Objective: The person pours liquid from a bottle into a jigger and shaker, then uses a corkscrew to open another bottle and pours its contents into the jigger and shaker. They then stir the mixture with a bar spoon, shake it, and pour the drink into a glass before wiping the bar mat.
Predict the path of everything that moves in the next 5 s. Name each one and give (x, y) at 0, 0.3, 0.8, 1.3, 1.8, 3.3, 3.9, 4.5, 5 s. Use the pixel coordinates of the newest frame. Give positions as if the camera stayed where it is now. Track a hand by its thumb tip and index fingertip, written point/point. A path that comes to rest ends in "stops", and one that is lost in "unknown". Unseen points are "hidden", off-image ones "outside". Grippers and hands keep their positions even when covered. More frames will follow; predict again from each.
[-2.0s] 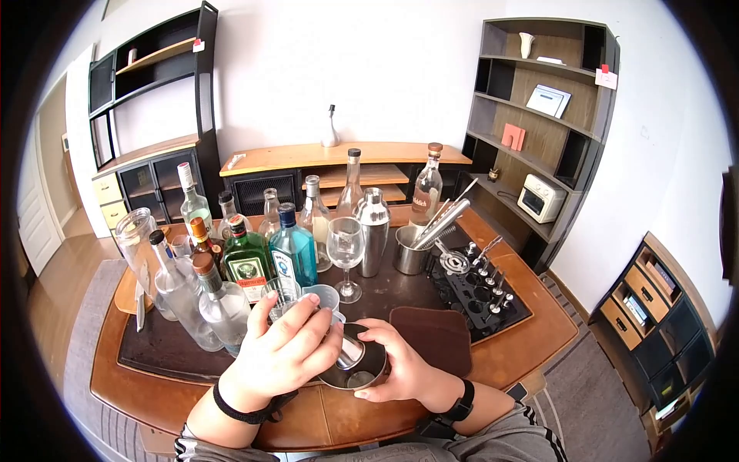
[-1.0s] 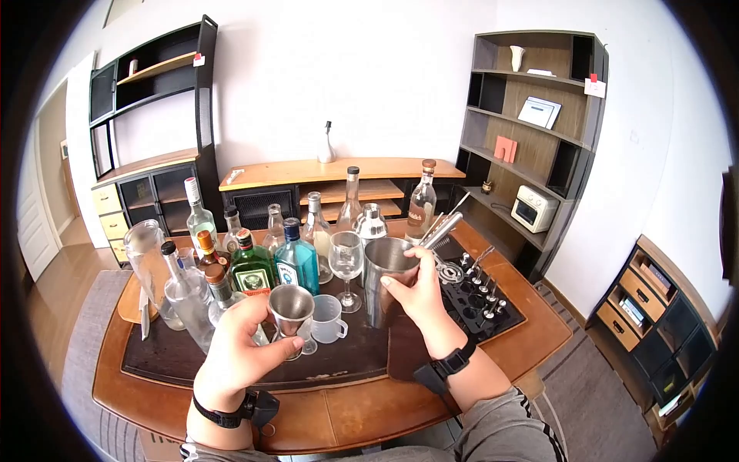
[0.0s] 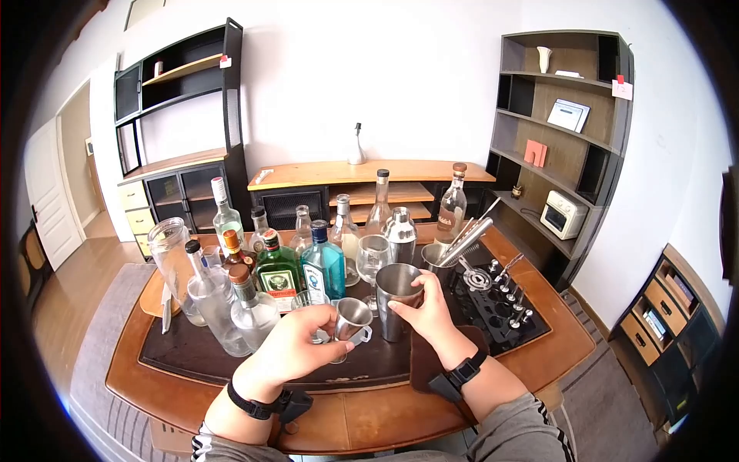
steel double-ended jigger: (350, 321) (353, 324) (352, 323) (355, 325) (371, 333) (363, 353) stops
left hand: (350, 348)/(340, 336) (353, 350)/(343, 337) (348, 352)/(335, 337) (352, 353)/(338, 341) (365, 360)/(352, 345) (207, 171)/(203, 162) (227, 183)/(217, 180) (218, 196)/(215, 184) (221, 198)/(215, 188)
right hand: (391, 304)/(416, 285) (392, 308)/(411, 276) (399, 305)/(413, 273) (400, 305)/(413, 275) (402, 332)/(409, 299) (359, 361)/(359, 338) (361, 358)/(360, 333) stops

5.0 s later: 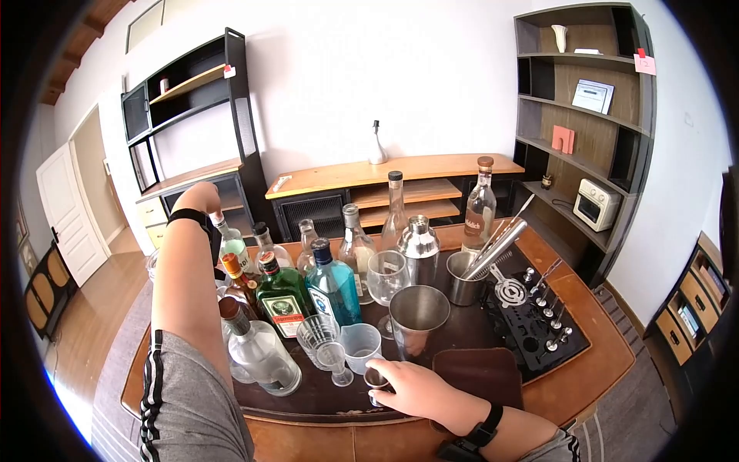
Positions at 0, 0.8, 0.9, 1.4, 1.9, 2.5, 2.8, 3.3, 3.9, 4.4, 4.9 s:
Bacardi rum bottle: (231, 243) (187, 161) (174, 142) (131, 336) outside (427, 395) (417, 357) (433, 367) (421, 378) (422, 370) (427, 372)
white Bacardi screw cap: hidden hidden hidden hidden (252, 419) (512, 215) (567, 316) (565, 334) (567, 341) (553, 328) (550, 339)
left hand: (217, 218)/(212, 207) (165, 105)/(158, 90) (154, 75)/(148, 59) unknown
right hand: (372, 392)/(371, 363) (374, 394)/(371, 364) (374, 394)/(370, 364) (386, 403)/(388, 363) outside/(327, 408) outside/(485, 344) (587, 408)/(611, 286) (557, 327)/(556, 336) (569, 383)/(573, 360) (555, 346)/(560, 318) (549, 330)/(553, 324)

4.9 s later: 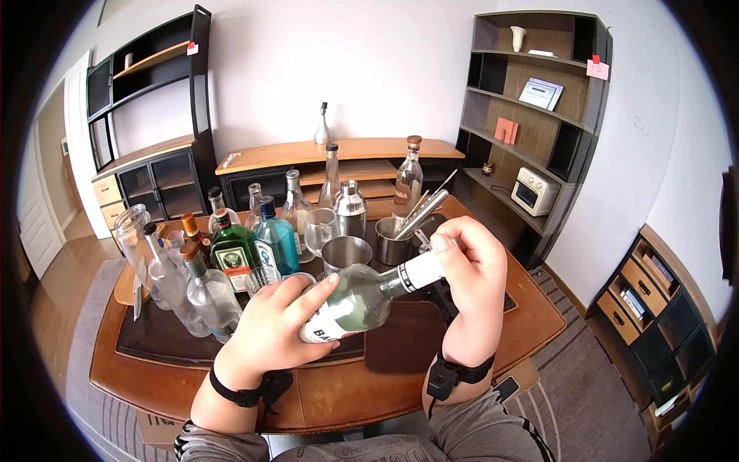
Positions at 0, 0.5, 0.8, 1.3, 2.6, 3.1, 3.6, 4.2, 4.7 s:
Bacardi rum bottle: (352, 300) (341, 290) (276, 285) (247, 332) (231, 340) (228, 337) (226, 332) stops
white Bacardi screw cap: (443, 259) (494, 236) (496, 234) (484, 233) (481, 235) stops
left hand: (329, 342)/(337, 275) (318, 334)/(318, 262) (272, 336)/(247, 261) (237, 367)/(237, 314) (222, 371)/(244, 323) (221, 367)/(246, 322) (212, 357)/(244, 320) stops
right hand: (433, 241)/(438, 239) (488, 232)/(491, 216) (491, 230)/(495, 214) (478, 230)/(483, 214) (479, 229)/(479, 216) (474, 232)/(477, 218) stops

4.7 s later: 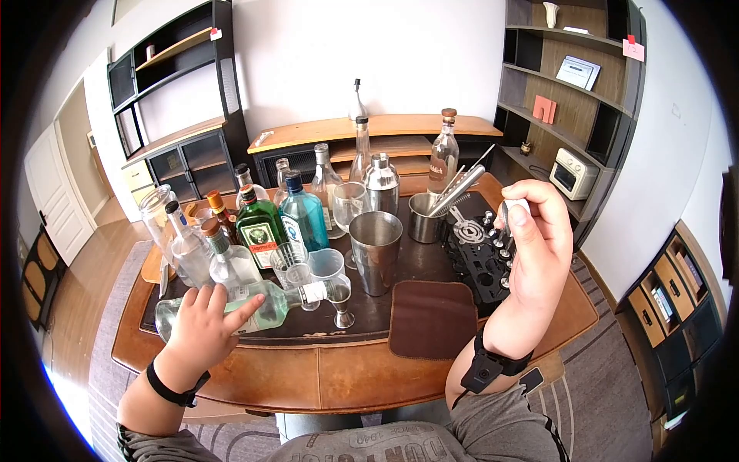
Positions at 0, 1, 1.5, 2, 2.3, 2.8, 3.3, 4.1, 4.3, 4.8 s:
Bacardi rum bottle: (242, 308) (242, 307) (245, 312) (269, 296) (342, 313) (355, 329) (355, 333) (363, 346) (362, 338) (363, 331)
white Bacardi screw cap: (514, 214) (512, 213) (514, 213) (503, 209) (477, 211) (416, 241) (421, 269) (441, 307) (426, 284) (421, 269)
left hand: (230, 330)/(263, 295) (229, 326)/(264, 295) (235, 340)/(260, 294) (269, 350)/(239, 273) (337, 375)/(309, 272) (343, 382)/(332, 296) (346, 382)/(335, 300) (348, 391)/(345, 314) (347, 386)/(340, 306) (347, 383)/(339, 300)
right hand: (505, 211)/(513, 194) (502, 210)/(508, 194) (503, 211)/(510, 195) (490, 210)/(497, 192) (463, 217)/(468, 197) (407, 261)/(404, 230) (421, 290)/(410, 267) (448, 316)/(442, 316) (428, 292)/(419, 275) (402, 256)/(411, 253)

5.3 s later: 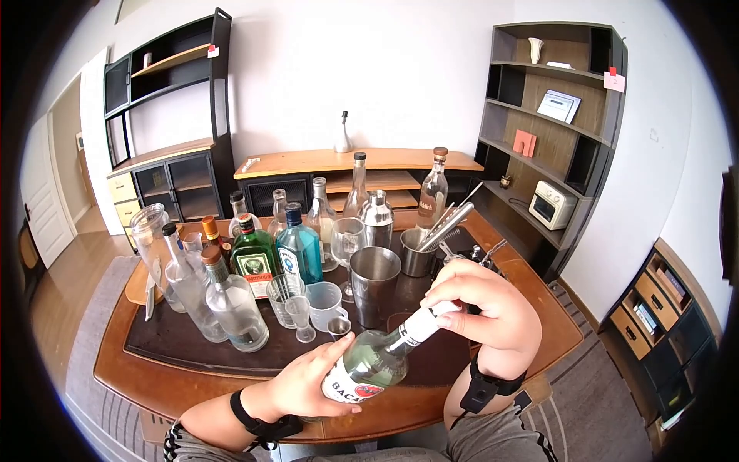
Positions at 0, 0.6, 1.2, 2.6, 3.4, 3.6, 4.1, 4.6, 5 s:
Bacardi rum bottle: (372, 364) (375, 366) (374, 367) (372, 372) (338, 382) (297, 407) (110, 348) (74, 149) (76, 207)
white Bacardi screw cap: (443, 308) (448, 314) (447, 314) (454, 324) (386, 367) (288, 388) hidden hidden hidden
left hand: (356, 412)/(351, 332) (357, 413)/(355, 336) (358, 413)/(355, 336) (359, 415)/(356, 342) (366, 410)/(366, 365) (323, 420)/(314, 390) unknown
right hand: (443, 319)/(431, 304) (451, 326)/(435, 308) (450, 323)/(440, 303) (439, 346)/(426, 322) (371, 404)/(341, 331) (394, 419)/(360, 328) (444, 377)/(435, 310) (464, 329)/(452, 274) (446, 295)/(438, 255)

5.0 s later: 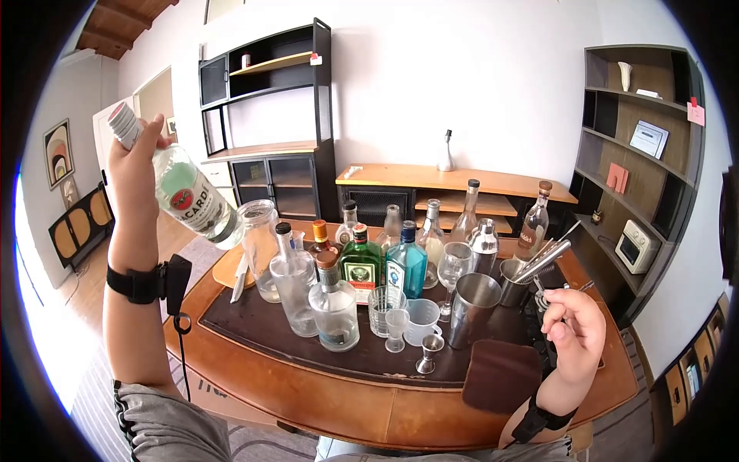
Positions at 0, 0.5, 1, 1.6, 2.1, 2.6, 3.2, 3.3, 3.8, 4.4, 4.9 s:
Bacardi rum bottle: (188, 194) (212, 278) (232, 306) (240, 304) (238, 310) (183, 192) (294, 147) (298, 154) (311, 182) (314, 192) (326, 195)
white Bacardi screw cap: (121, 119) (176, 205) (201, 237) (218, 237) (203, 251) (88, 160) (260, 102) (270, 108) (286, 134) (305, 138) hidden
left hand: (158, 119)/(155, 129) (200, 214)/(196, 215) (224, 249)/(218, 252) (232, 254)/(236, 243) (215, 278)/(207, 265) (116, 174)/(109, 155) (278, 113)/(267, 104) (286, 119)/(274, 109) (301, 143)/(288, 138) (312, 152)/(303, 147) (325, 161)/(315, 160)
right hand: (550, 330)/(548, 294) (524, 327)/(524, 299) (440, 343)/(439, 320) (477, 353)/(476, 337) (498, 354)/(497, 341) (502, 355)/(501, 342) (513, 357)/(513, 342) stops

